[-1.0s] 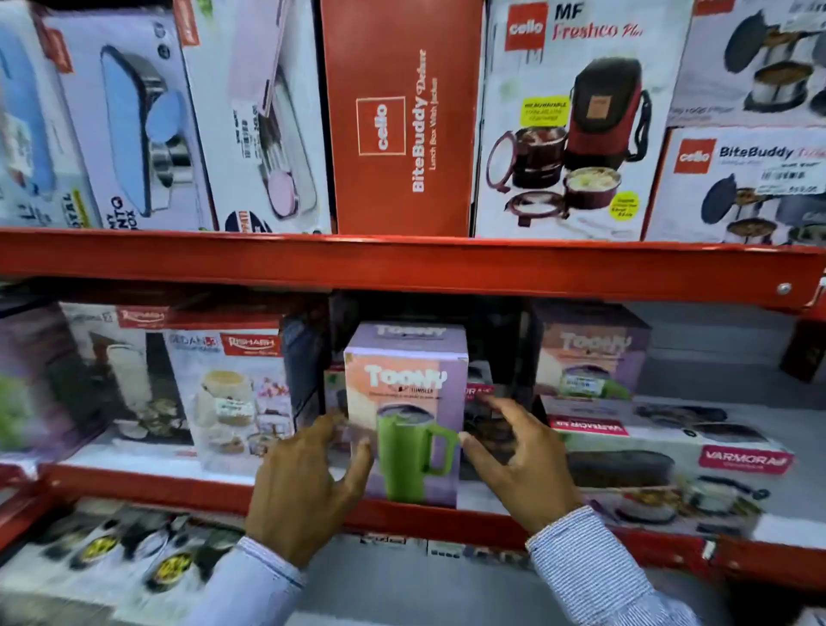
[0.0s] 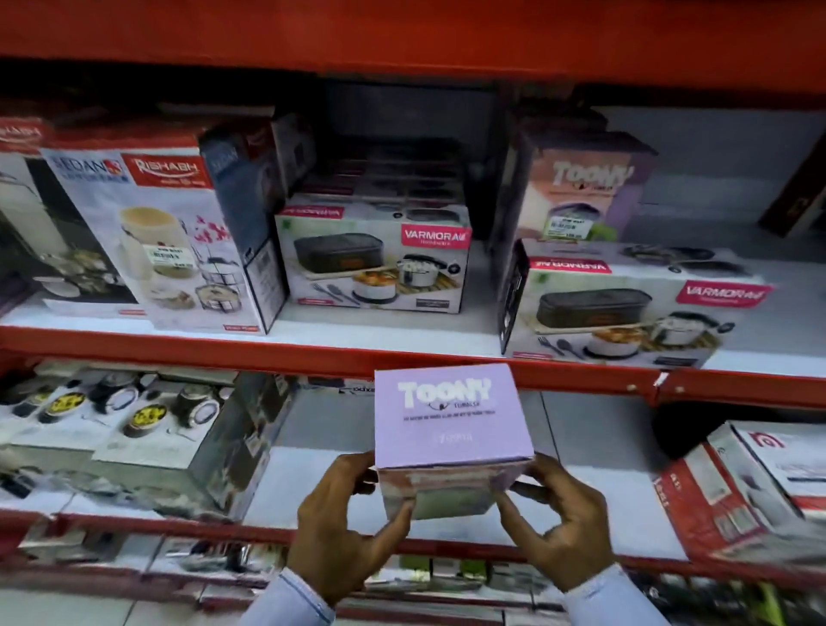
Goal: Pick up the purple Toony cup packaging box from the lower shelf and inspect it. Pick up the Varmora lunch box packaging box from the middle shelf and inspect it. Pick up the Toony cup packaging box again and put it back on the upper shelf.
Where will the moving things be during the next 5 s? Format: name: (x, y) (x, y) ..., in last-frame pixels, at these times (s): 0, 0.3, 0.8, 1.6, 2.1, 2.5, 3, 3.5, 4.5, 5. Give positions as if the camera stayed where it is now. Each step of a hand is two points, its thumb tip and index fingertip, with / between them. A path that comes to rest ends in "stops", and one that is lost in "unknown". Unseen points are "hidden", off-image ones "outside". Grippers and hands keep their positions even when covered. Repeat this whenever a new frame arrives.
purple Toony tumbler box: (450, 439) (438, 472) (446, 434) (446, 434) (446, 434) (446, 434) (446, 434) (446, 434) (446, 434) (459, 495)
Varmora lunch box carton: (630, 307) (630, 307) (630, 307) (553, 203) (408, 211) (387, 256) (369, 288) (362, 292) stops
left hand: (410, 496)/(388, 455) (410, 500)/(408, 474) (428, 415)/(430, 385) (429, 256)/(371, 184) (296, 252)/(240, 187) (314, 315)/(260, 248) (307, 344)/(267, 290) (304, 344)/(258, 295) (399, 506)/(376, 452) (411, 512)/(400, 468)
right hand: (499, 493)/(507, 447) (471, 501)/(481, 468) (633, 415)/(668, 390) (672, 278)/(729, 232) (540, 254)/(574, 207) (499, 303)/(517, 260) (464, 339)/(472, 302) (464, 339)/(471, 304) (509, 504)/(502, 457) (511, 502)/(512, 462)

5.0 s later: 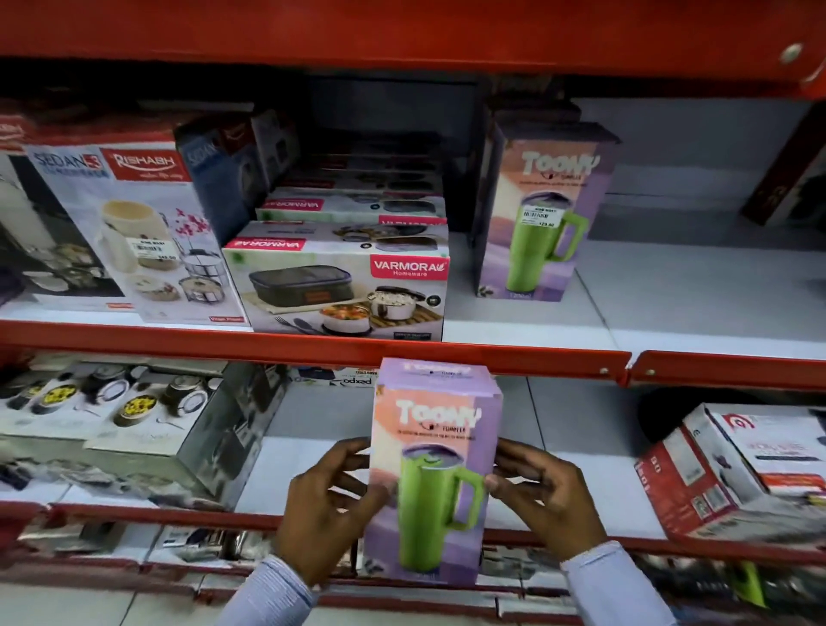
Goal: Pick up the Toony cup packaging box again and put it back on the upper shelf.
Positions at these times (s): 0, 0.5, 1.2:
purple Toony tumbler box: (430, 471) (474, 439) (594, 244)
left hand: (388, 489)/(379, 450) (410, 455)/(395, 396) (548, 274)/(522, 216)
right hand: (485, 480)/(486, 442) (541, 447)/(549, 387) (648, 253)/(657, 210)

